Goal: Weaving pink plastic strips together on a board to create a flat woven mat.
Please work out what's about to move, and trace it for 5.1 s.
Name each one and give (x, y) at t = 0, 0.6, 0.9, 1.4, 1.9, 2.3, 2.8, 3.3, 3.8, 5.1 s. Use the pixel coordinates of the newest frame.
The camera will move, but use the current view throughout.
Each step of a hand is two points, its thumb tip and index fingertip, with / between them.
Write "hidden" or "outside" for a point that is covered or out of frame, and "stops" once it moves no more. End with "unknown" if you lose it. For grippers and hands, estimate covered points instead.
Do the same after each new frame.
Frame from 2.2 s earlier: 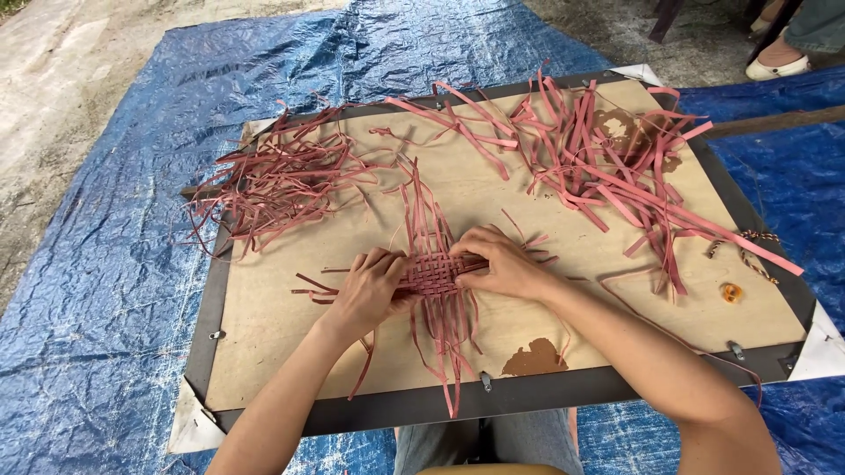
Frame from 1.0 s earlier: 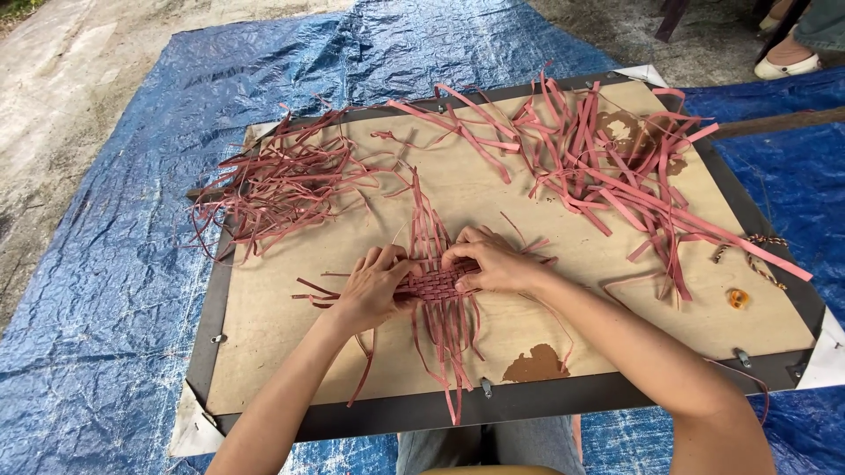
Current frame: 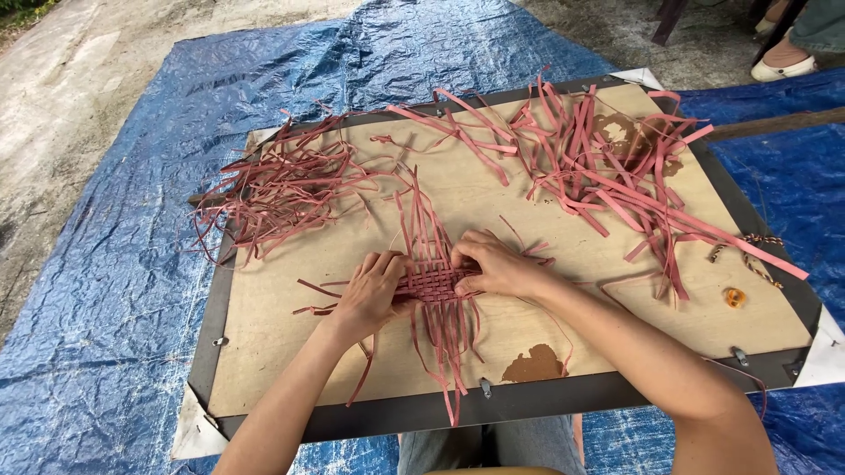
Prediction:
left hand: (410, 306)/(411, 268) (414, 305)/(417, 262) (417, 304)/(417, 265) (419, 302)/(416, 270) (419, 303)/(418, 271) (418, 305)/(418, 273) (406, 307)/(400, 302) stops
right hand: (457, 298)/(458, 271) (456, 293)/(441, 261) (456, 296)/(440, 264) (456, 295)/(442, 269) (455, 299)/(456, 270) (458, 303)/(459, 275) (475, 304)/(480, 292) (472, 298)/(480, 293) (478, 309)/(479, 291) (473, 300)/(470, 290)

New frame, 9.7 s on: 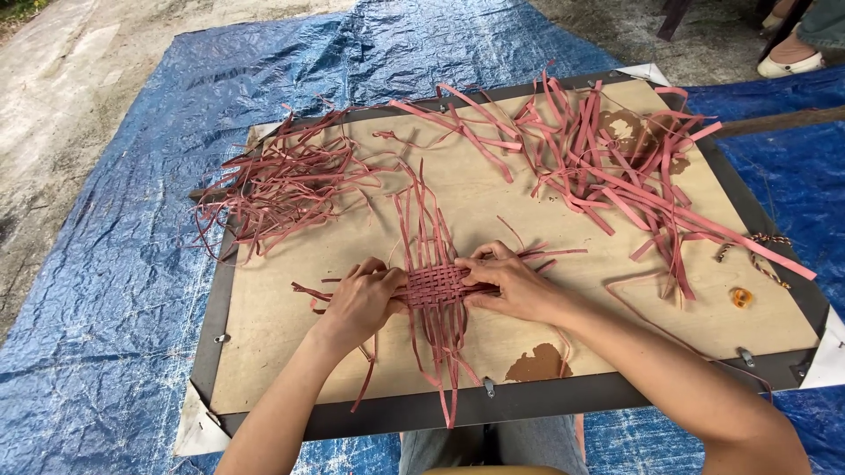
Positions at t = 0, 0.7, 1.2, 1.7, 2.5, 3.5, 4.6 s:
right hand: (469, 302)/(467, 285) (466, 304)/(466, 288) (467, 303)/(467, 288) (467, 301)/(466, 286) (465, 303)/(467, 287) (465, 301)/(467, 285) (428, 289)/(419, 293)

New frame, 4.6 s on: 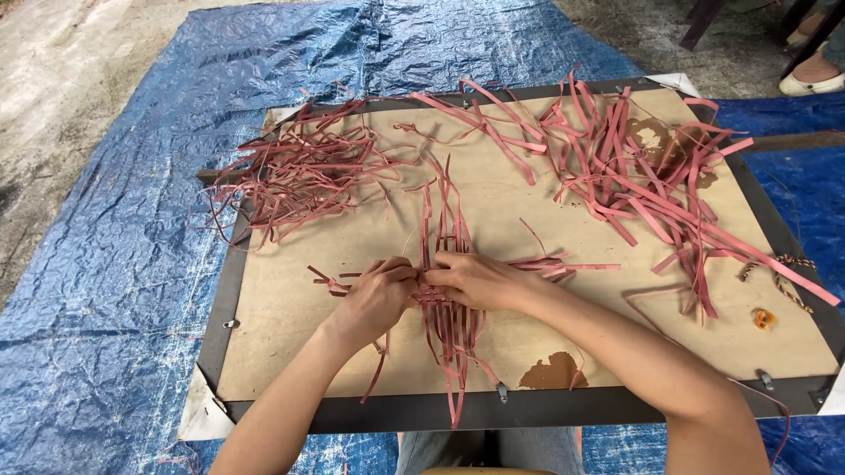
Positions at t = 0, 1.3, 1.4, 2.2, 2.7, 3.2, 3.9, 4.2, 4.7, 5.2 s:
left hand: (417, 301)/(408, 298) (418, 305)/(410, 300) (416, 304)/(409, 298) (413, 300)/(410, 292) (415, 302)/(410, 294) (414, 301)/(407, 295) (422, 308)/(413, 290) (423, 306)/(420, 287) stops
right hand: (446, 288)/(436, 291) (448, 301)/(414, 307) (448, 293)/(420, 293) (449, 273)/(414, 279) (452, 283)/(410, 290) (451, 285)/(410, 297) (496, 283)/(496, 273) (497, 302)/(497, 286) (488, 303)/(482, 280) (491, 304)/(476, 283)

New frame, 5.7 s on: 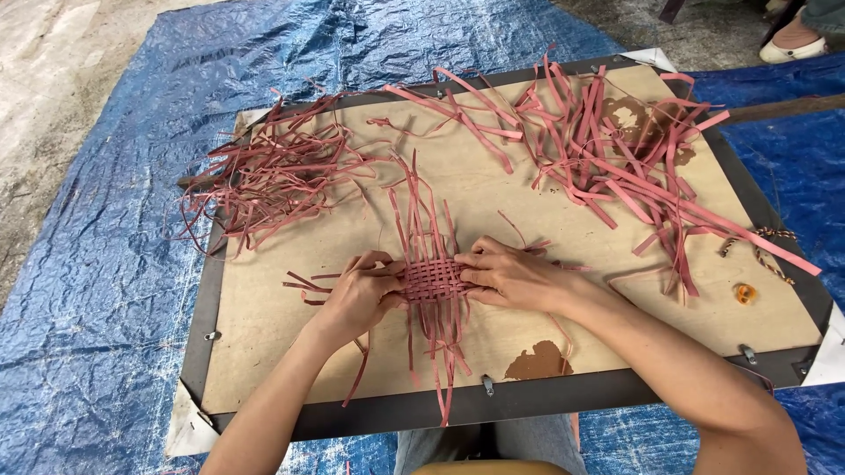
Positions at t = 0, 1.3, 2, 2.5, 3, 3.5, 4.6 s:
left hand: (408, 305)/(401, 292) (408, 308)/(412, 263) stops
right hand: (472, 294)/(463, 285) (465, 304)/(461, 280) (457, 315)/(457, 281) (460, 298)/(464, 283) (459, 292)/(465, 285) (451, 298)/(460, 286) (465, 302)/(462, 281)

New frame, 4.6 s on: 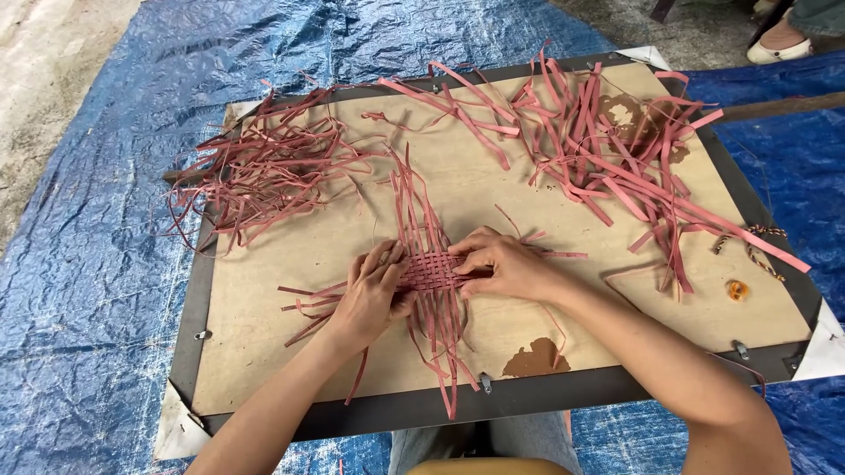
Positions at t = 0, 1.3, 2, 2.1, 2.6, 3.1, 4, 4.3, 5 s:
left hand: (413, 294)/(406, 262) (411, 296)/(407, 265) (431, 293)/(421, 264) (447, 309)/(441, 278) (448, 322)/(463, 301) stops
right hand: (464, 300)/(460, 278) (456, 303)/(454, 276) (452, 306)/(456, 279) (450, 306)/(456, 279) (467, 292)/(457, 270) (461, 292)/(456, 278) (465, 290)/(453, 275) (460, 292)/(456, 274) (456, 254)/(449, 251)

